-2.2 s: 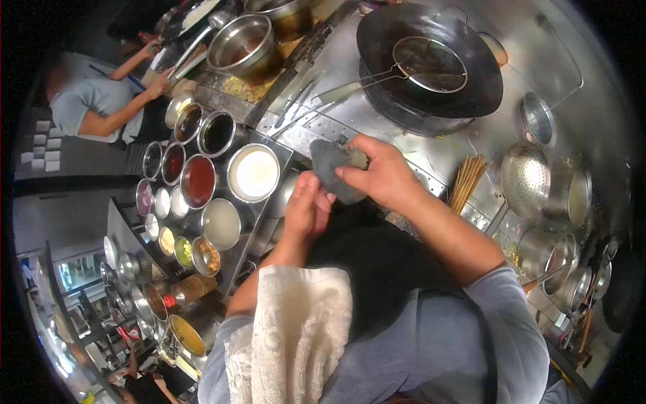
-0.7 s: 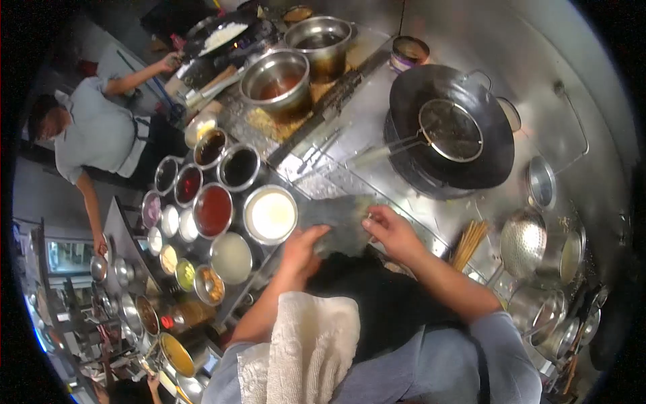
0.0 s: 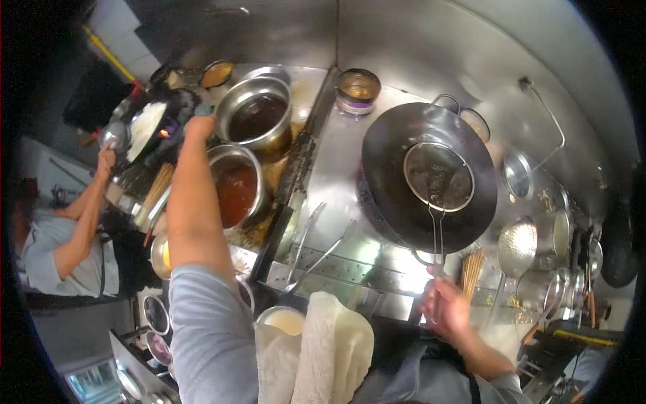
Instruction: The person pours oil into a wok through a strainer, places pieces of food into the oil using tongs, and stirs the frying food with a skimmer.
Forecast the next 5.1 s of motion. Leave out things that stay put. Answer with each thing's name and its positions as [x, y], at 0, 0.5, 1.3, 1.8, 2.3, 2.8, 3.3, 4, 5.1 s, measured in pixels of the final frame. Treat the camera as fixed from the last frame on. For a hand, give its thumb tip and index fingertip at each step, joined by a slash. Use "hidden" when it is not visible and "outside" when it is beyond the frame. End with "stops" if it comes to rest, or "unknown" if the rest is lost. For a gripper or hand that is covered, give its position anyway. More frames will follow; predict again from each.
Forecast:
dark gray cloth: [204, 111] [213, 114] [264, 55] [373, 41] [420, 48] hidden hidden hidden hidden
steel oil pot: [254, 115] [256, 114] [304, 93] [371, 97] [393, 101] [404, 103] [418, 111] [427, 119] [408, 133]
left hand: [214, 114]/[206, 118] [223, 121]/[218, 127] [265, 69]/[248, 63] [368, 47]/[355, 33] [412, 48]/[400, 42] [435, 50]/[422, 47] [457, 62]/[445, 59] [474, 79]/[462, 76] [428, 83]/[417, 78]
right hand: [438, 279]/[427, 272] [450, 288]/[441, 281] [459, 296]/[450, 290] [471, 297]/[458, 293] [477, 299]/[468, 296] [481, 302]/[472, 301] [483, 303]/[472, 299] unknown

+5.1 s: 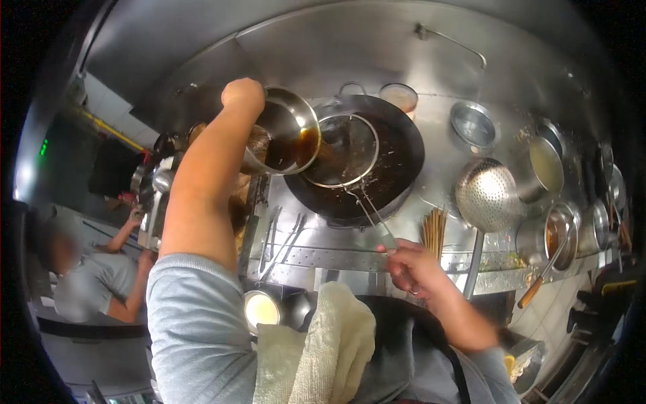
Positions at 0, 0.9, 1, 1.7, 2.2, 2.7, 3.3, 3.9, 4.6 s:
dark gray cloth: hidden [198, 163] [200, 163] [167, 180] [293, 292] [362, 266] [358, 273] hidden hidden
long-handled mesh strainer: [341, 150] [288, 104] [290, 85] [270, 79] [213, 143] stops
steel oil pot: [282, 131] [222, 149] stops
left hand: [251, 98]/[251, 98] [197, 165]/[196, 172] [197, 164]/[195, 170] [156, 179]/[157, 177] [271, 295]/[276, 282] [364, 280]/[352, 269] [355, 301]/[348, 292] [357, 392]/[353, 385] outside
right hand: [392, 251]/[381, 250] [293, 178]/[290, 177] [293, 163]/[291, 163] [272, 130]/[285, 134] [230, 196]/[237, 198] [416, 297]/[414, 287] [401, 317]/[395, 307] [335, 356]/[336, 347] [338, 345]/[340, 336]

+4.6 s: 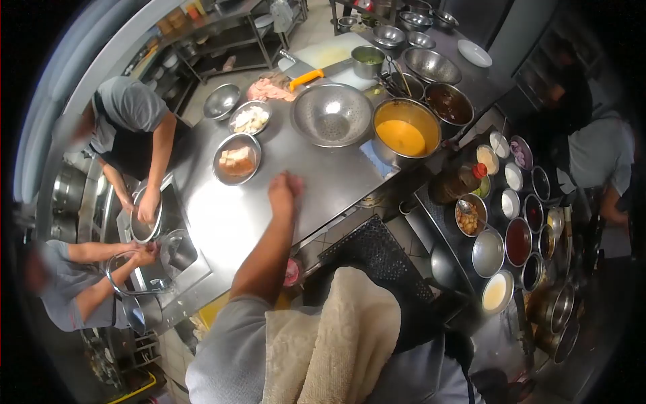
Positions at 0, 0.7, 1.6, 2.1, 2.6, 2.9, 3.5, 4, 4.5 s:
small steel bowl with flour: [249, 119] [252, 104] [485, 335] [496, 319] [520, 305] [520, 325] [498, 371] [503, 386] [507, 388]
metal tongs: [506, 340] [506, 340] [506, 340] [507, 334] [488, 356] [486, 388] [492, 400] outside outside
flour-coated food pieces: [249, 120] [252, 104] [486, 338] [499, 319] [522, 305] [521, 325] [500, 370] [504, 387] [509, 387]
left hand: [283, 174]/[290, 175] [257, 119]/[255, 121] [478, 322]/[478, 321] [485, 310]/[486, 307] [512, 294]/[507, 293] [515, 312]/[513, 312] [498, 356]/[495, 353] [503, 375]/[500, 375] [505, 378]/[503, 378]
right hand: [424, 323]/[425, 326] [413, 326]/[413, 329] [436, 399]/[435, 396] [507, 334]/[500, 332] [481, 358]/[477, 359] [475, 391]/[472, 389] outside outside outside

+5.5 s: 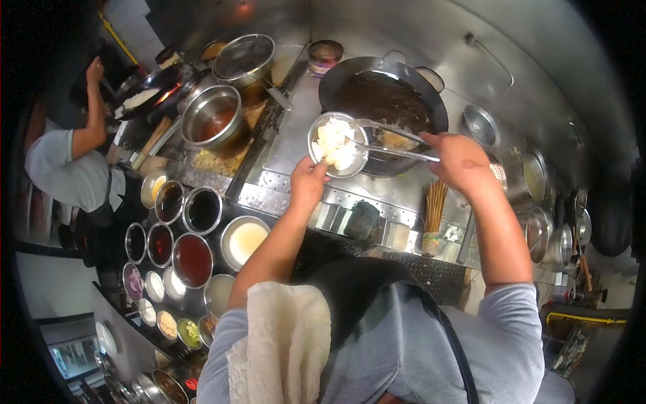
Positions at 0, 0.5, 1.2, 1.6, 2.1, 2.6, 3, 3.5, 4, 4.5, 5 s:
small steel bowl with flour: [337, 144] [331, 143] [335, 140] [325, 139] [330, 143] [327, 131] [328, 133] [331, 131] [337, 130] [339, 134] [331, 137]
metal tongs: [396, 141] [422, 135] [398, 130] [421, 134] [371, 159] [414, 133] [414, 122] [418, 128] [400, 137] [387, 143] [414, 136]
flour-coated food pieces: [335, 143] [331, 144] [337, 141] [327, 142] [332, 144] [370, 111] [398, 124] stops
left hand: [323, 163]/[325, 162] [319, 161]/[321, 160] [324, 157]/[326, 160] [316, 156]/[318, 159] [320, 161]/[323, 165] [320, 146]/[319, 150] [320, 151]/[319, 158] [321, 147]/[319, 154] [326, 150]/[322, 157] [327, 153]/[321, 162] [318, 156]/[315, 162]
right hand: [437, 164]/[427, 135] [458, 165]/[456, 145] [440, 160]/[434, 135] [447, 160]/[448, 141] [417, 182]/[410, 155] [446, 166]/[447, 146] [444, 153]/[445, 130] [449, 153]/[447, 135] [438, 152]/[430, 140] [426, 149]/[422, 146] [450, 163]/[442, 138]

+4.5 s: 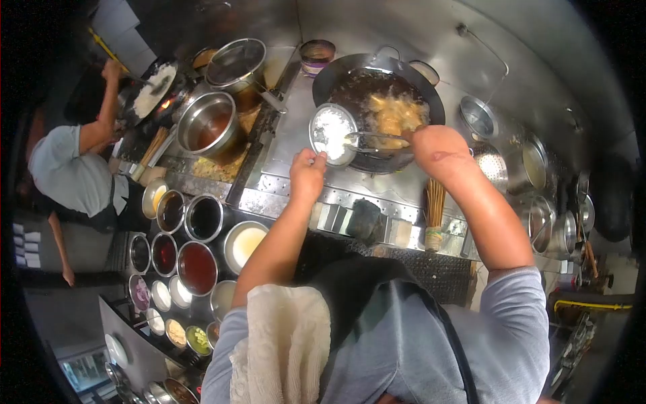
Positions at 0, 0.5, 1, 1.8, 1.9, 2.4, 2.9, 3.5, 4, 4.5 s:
small steel bowl with flour: [333, 135] [325, 139] [322, 146] [260, 279] [268, 321] outside outside hidden hidden hidden
metal tongs: [382, 142] [410, 133] [398, 140] [385, 106] [320, 138] [268, 352] [267, 351] [361, 244] [343, 208] [340, 218]
left hand: [323, 154]/[317, 164] [314, 157]/[312, 164] [312, 164]/[312, 171] [274, 285]/[277, 283] [284, 321]/[283, 317] outside outside [308, 355]/[308, 343] [309, 346]/[313, 334] [312, 365]/[321, 348]
right hand: [423, 145]/[419, 142] [447, 158]/[438, 132] [436, 166]/[428, 143] [393, 160]/[405, 140] [347, 195]/[347, 168] [317, 355]/[284, 346] [319, 353]/[288, 346] [376, 285]/[385, 254] [325, 234]/[351, 215] [345, 260]/[339, 250]

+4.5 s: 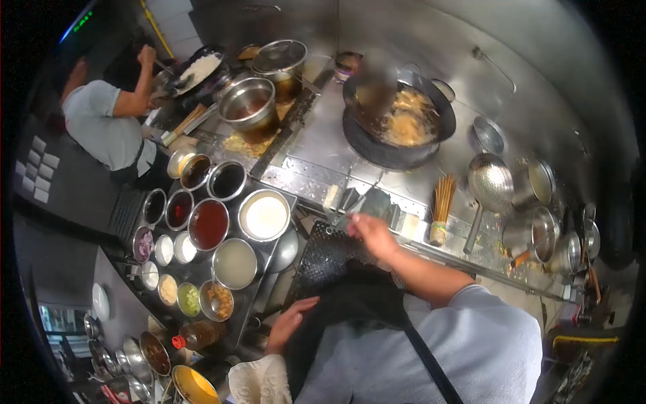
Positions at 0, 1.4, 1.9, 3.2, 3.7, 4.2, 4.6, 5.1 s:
long-handled mesh strainer: [280, 56] [403, 87] [407, 94] [361, 50] [432, 93] [414, 81] [382, 90] [438, 78]
left hand: [303, 318]/[316, 304] [292, 266]/[303, 253] [304, 259]/[314, 249] [309, 251]/[317, 237] [326, 242]/[336, 231] [318, 240]/[327, 231] [317, 246]/[323, 235] [315, 245]/[326, 232]
right hand: [353, 220]/[348, 216] [416, 145]/[415, 147] [434, 161]/[433, 163] [408, 79]/[410, 87] [461, 155]/[459, 159] [449, 137]/[450, 143] [397, 76]/[402, 81] [486, 139]/[487, 132]

